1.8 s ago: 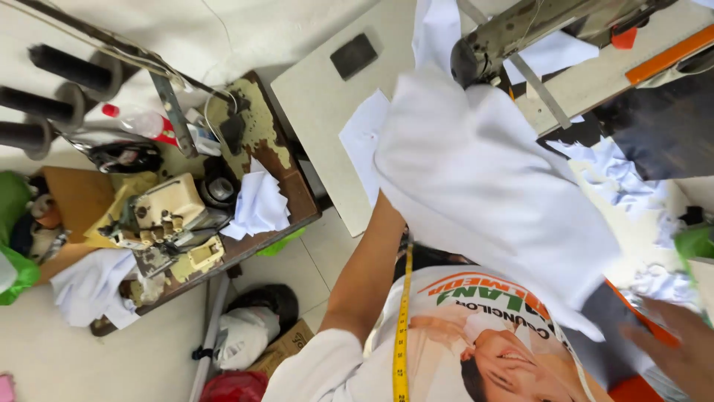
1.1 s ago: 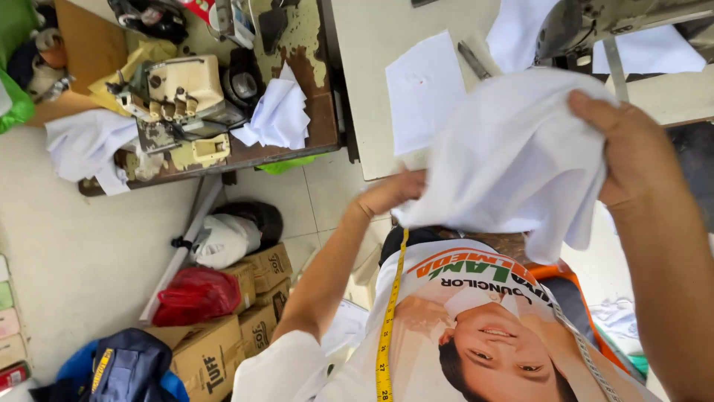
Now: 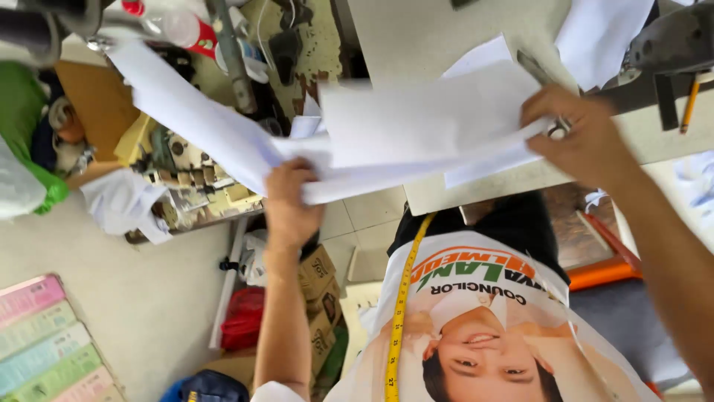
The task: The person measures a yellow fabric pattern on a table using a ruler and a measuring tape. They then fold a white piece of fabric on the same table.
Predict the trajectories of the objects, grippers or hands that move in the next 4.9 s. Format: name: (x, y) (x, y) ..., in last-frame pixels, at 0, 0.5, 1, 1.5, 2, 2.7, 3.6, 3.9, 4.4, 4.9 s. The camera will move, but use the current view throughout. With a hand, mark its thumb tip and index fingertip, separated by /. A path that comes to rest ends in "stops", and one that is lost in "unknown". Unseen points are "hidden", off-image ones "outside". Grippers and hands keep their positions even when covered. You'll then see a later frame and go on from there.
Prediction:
large white fabric garment piece: (374, 134) (411, 125) (416, 116) (436, 116) (429, 113) (424, 116) (430, 132) (430, 127) (429, 127) (412, 128)
left hand: (321, 196)/(317, 177) (411, 169)/(388, 147) (423, 135)/(424, 135) (440, 80)/(439, 75) (441, 81)/(420, 94) (411, 92)/(414, 93) (387, 111)/(378, 106) (370, 105)/(365, 108) (394, 104)/(395, 85) (485, 107)/(484, 104)
right hand: (527, 142)/(524, 118) (498, 170)/(495, 158) (497, 169)/(495, 161) (521, 153)/(525, 162) (513, 156)/(517, 150) (511, 160)/(512, 156) (514, 146)/(516, 144) (507, 138)/(519, 117) (509, 131)/(524, 109) (507, 137)/(529, 109)

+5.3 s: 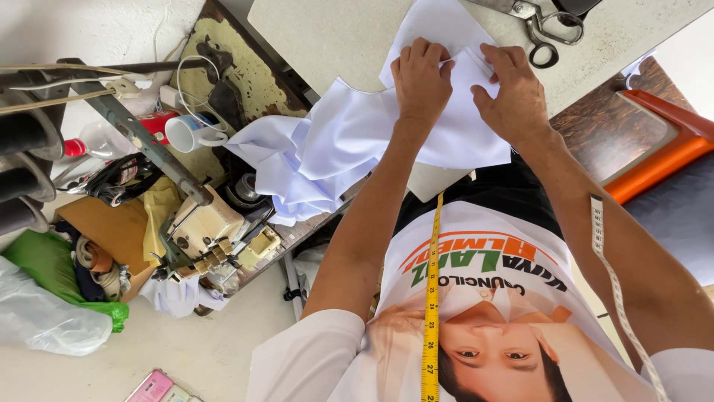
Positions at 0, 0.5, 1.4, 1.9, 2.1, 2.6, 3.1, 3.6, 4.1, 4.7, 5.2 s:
large white fabric garment piece: (374, 128) (375, 139) (354, 325) (365, 185) (419, 109) (440, 117) (434, 116) (437, 108) (439, 106) stops
left hand: (448, 65)/(444, 62) (356, 115)/(352, 111) outside (290, 133)/(298, 125) (387, 45)/(383, 42) (405, 50)/(399, 66) (410, 50)/(402, 63) (411, 42)/(398, 53) (413, 46)/(399, 53) (412, 42)/(404, 43) (416, 42)/(407, 40)
right hand: (477, 93)/(484, 50) (439, 135)/(445, 123) (428, 360)/(407, 385) (458, 185)/(451, 159) (481, 141)/(507, 122) (420, 170)/(423, 188) (425, 172)/(417, 185) (433, 164)/(426, 183) (445, 165)/(440, 169) (452, 162)/(447, 166) (455, 160)/(452, 165)

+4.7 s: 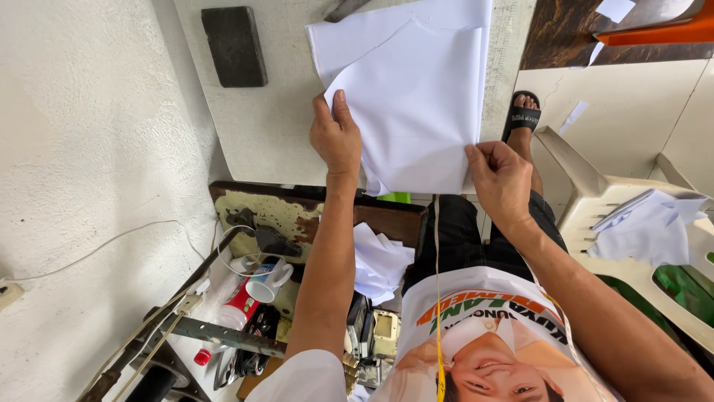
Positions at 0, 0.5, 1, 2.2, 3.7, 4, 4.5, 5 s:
left hand: (340, 93)/(336, 99) (343, 91)/(337, 95) (343, 91)/(338, 96) (343, 91)/(338, 95) (345, 106)/(340, 112) (339, 104)/(340, 103) (348, 106)/(357, 93) (328, 100)/(330, 125)

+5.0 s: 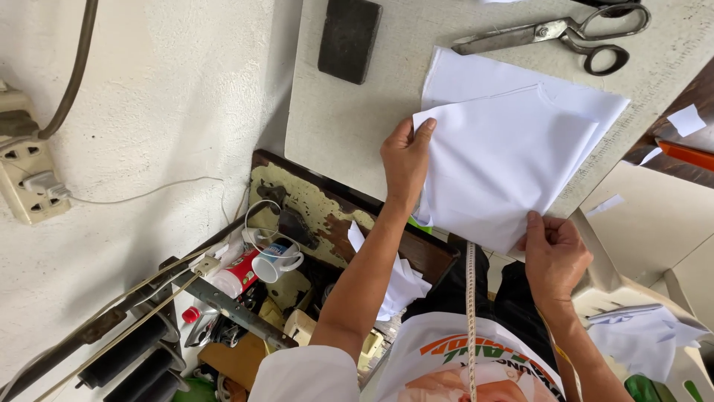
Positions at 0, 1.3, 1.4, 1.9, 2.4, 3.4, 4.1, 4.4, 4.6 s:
large white fabric garment piece: (496, 165) (504, 161) (502, 162) (499, 164) (502, 161) (533, 185) (497, 158) stops
left hand: (432, 122)/(424, 147) (441, 116)/(438, 125) (442, 117)/(439, 131) (430, 129)/(430, 127) (432, 121)/(416, 98) (475, 180)/(481, 177) (435, 112)/(425, 93) stops
right hand: (535, 214)/(531, 228) (601, 136)/(599, 144) (598, 135)/(598, 147) (594, 135)/(598, 150) (596, 132)/(600, 150) (595, 142)/(598, 153) (595, 134)/(598, 151) stops

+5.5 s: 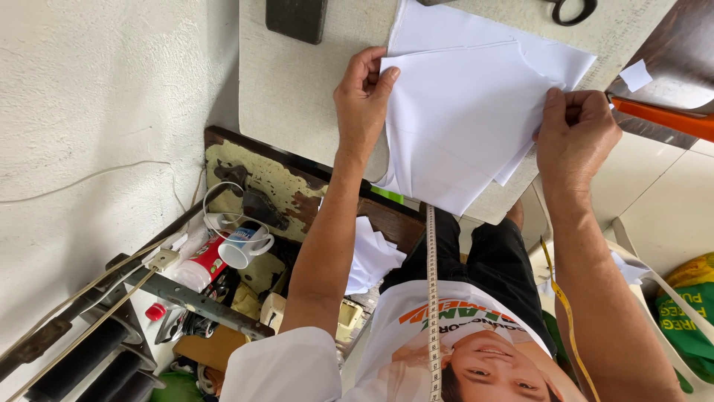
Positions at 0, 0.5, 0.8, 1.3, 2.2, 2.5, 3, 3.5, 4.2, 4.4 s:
large white fabric garment piece: (463, 121) (458, 124) (458, 126) (365, 165) (560, 210) (453, 161) (442, 141) (453, 137) (445, 129) (444, 129)
left hand: (395, 72)/(387, 54) (396, 71)/(387, 55) (393, 74)/(390, 64) (303, 181)/(299, 178) (472, 221)/(462, 206) (396, 222)/(381, 203) (380, 203)/(375, 192) (385, 211)/(380, 196) (375, 210)/(366, 193) (377, 209)/(363, 188)
right hand: (555, 90)/(556, 110) (556, 91)/(556, 111) (554, 95)/(555, 114) (589, 97)/(593, 90) (556, 168)/(559, 163) (484, 79)/(551, 73) (520, 118)/(542, 88) (537, 84)/(583, 71) (541, 90)/(572, 79) (542, 88)/(562, 75)

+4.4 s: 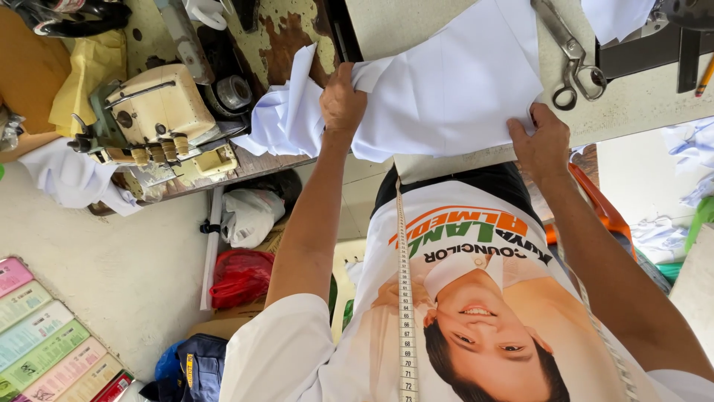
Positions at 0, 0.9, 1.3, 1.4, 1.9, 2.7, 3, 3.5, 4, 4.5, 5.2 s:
large white fabric garment piece: (448, 89) (453, 93) (455, 94) (459, 97) (438, 96) (452, 102) (447, 108) (449, 114) (453, 113) (455, 119) (478, 132)
small folded white fabric with red mark: (531, 56) (531, 56) (531, 56) (531, 56) (531, 56) (531, 56) (531, 56) (531, 56) (531, 56) (492, 44) (453, 77)
left hand: (346, 96)/(353, 71) (347, 101)/(354, 82) (372, 101)/(359, 77) (406, 128)/(398, 126) (431, 150)/(429, 149) (423, 44)/(412, 38) (420, 53)/(412, 55) (425, 51)/(422, 47) (427, 51)/(425, 48) (420, 84)/(420, 72) (419, 134)/(418, 129)
right hand: (513, 122)/(525, 126) (524, 121)/(531, 110) (524, 115)/(533, 115) (522, 115)/(529, 116) (514, 113)/(508, 129) (499, 112)/(503, 126) (498, 117)/(491, 131) (508, 144)/(496, 142) (497, 139)/(496, 149) (511, 126)/(506, 136) (538, 97)/(543, 107)

